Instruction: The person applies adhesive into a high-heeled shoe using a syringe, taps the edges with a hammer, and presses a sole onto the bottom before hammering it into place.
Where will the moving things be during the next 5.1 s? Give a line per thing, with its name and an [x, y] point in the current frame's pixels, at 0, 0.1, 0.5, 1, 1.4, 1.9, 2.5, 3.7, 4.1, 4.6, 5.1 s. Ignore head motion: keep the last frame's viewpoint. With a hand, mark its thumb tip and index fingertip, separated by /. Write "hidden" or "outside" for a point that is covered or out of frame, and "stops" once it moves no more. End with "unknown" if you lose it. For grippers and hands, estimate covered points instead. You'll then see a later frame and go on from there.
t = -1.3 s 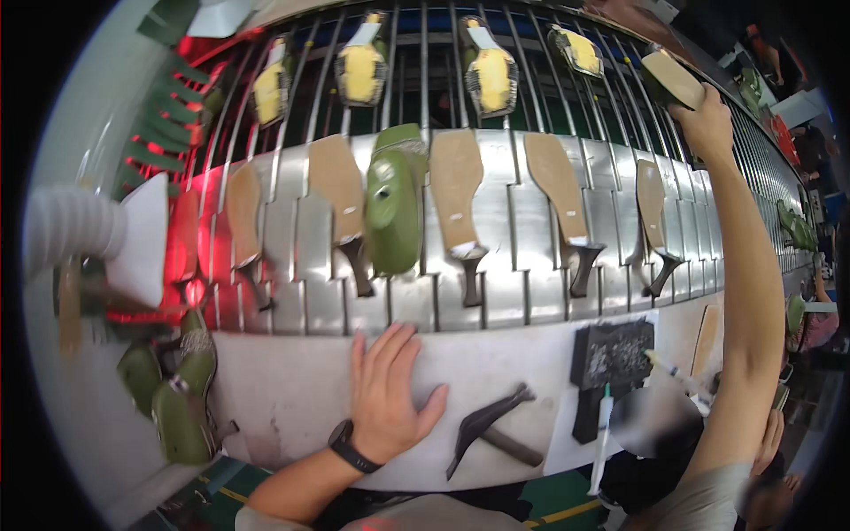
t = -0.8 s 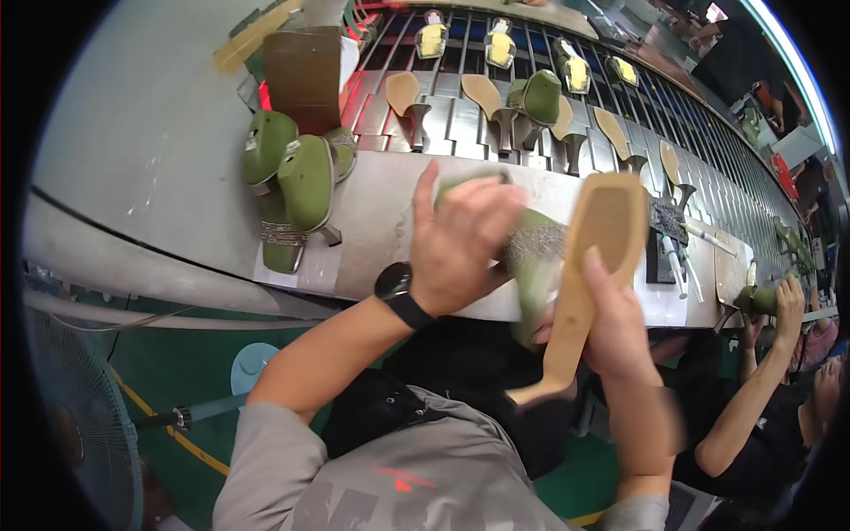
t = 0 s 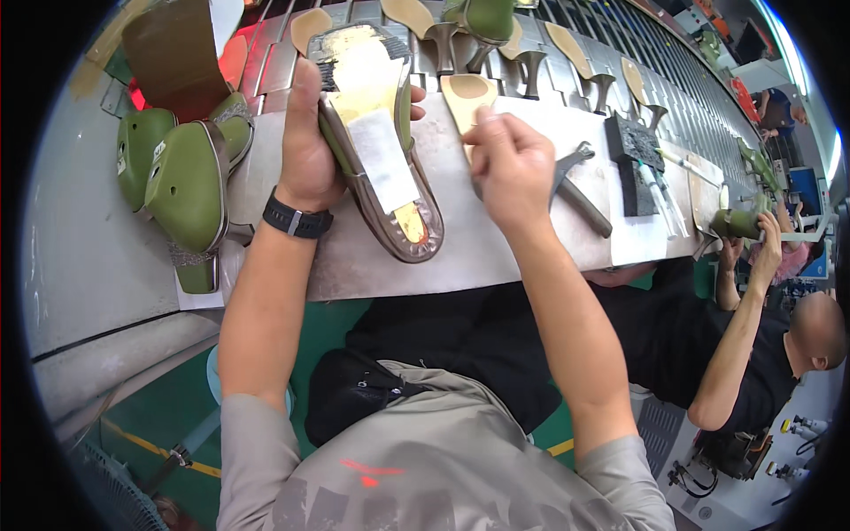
green shoe upper on a last: [373, 139] [369, 142] [365, 139] [355, 142] [458, 207] [485, 281] [457, 308] [510, 290] [522, 256] [559, 225] [471, 367]
tan sole with high heel: [470, 117] [470, 117] [470, 117] [487, 263] [583, 321] outside [635, 478] [709, 436] [653, 285] [690, 289] [645, 474]
left hand: [289, 60]/[392, 63] [283, 59]/[394, 60] [304, 73]/[402, 73] [297, 104]/[396, 65] [478, 212]/[479, 68] [535, 403]/[535, 183] [532, 448]/[556, 229] [611, 341]/[600, 176] [585, 102]/[607, 106] [609, 238]/[603, 119] [535, 382]/[516, 305]
right hand: [478, 105]/[458, 130] [491, 93]/[475, 126] [477, 157]/[476, 182] [540, 331]/[517, 305] [537, 336]/[516, 324] [492, 380]/[471, 396] [498, 390]/[467, 387] [582, 344]/[530, 323] [618, 234]/[559, 221] [634, 247]/[574, 229] [485, 421]/[478, 409]

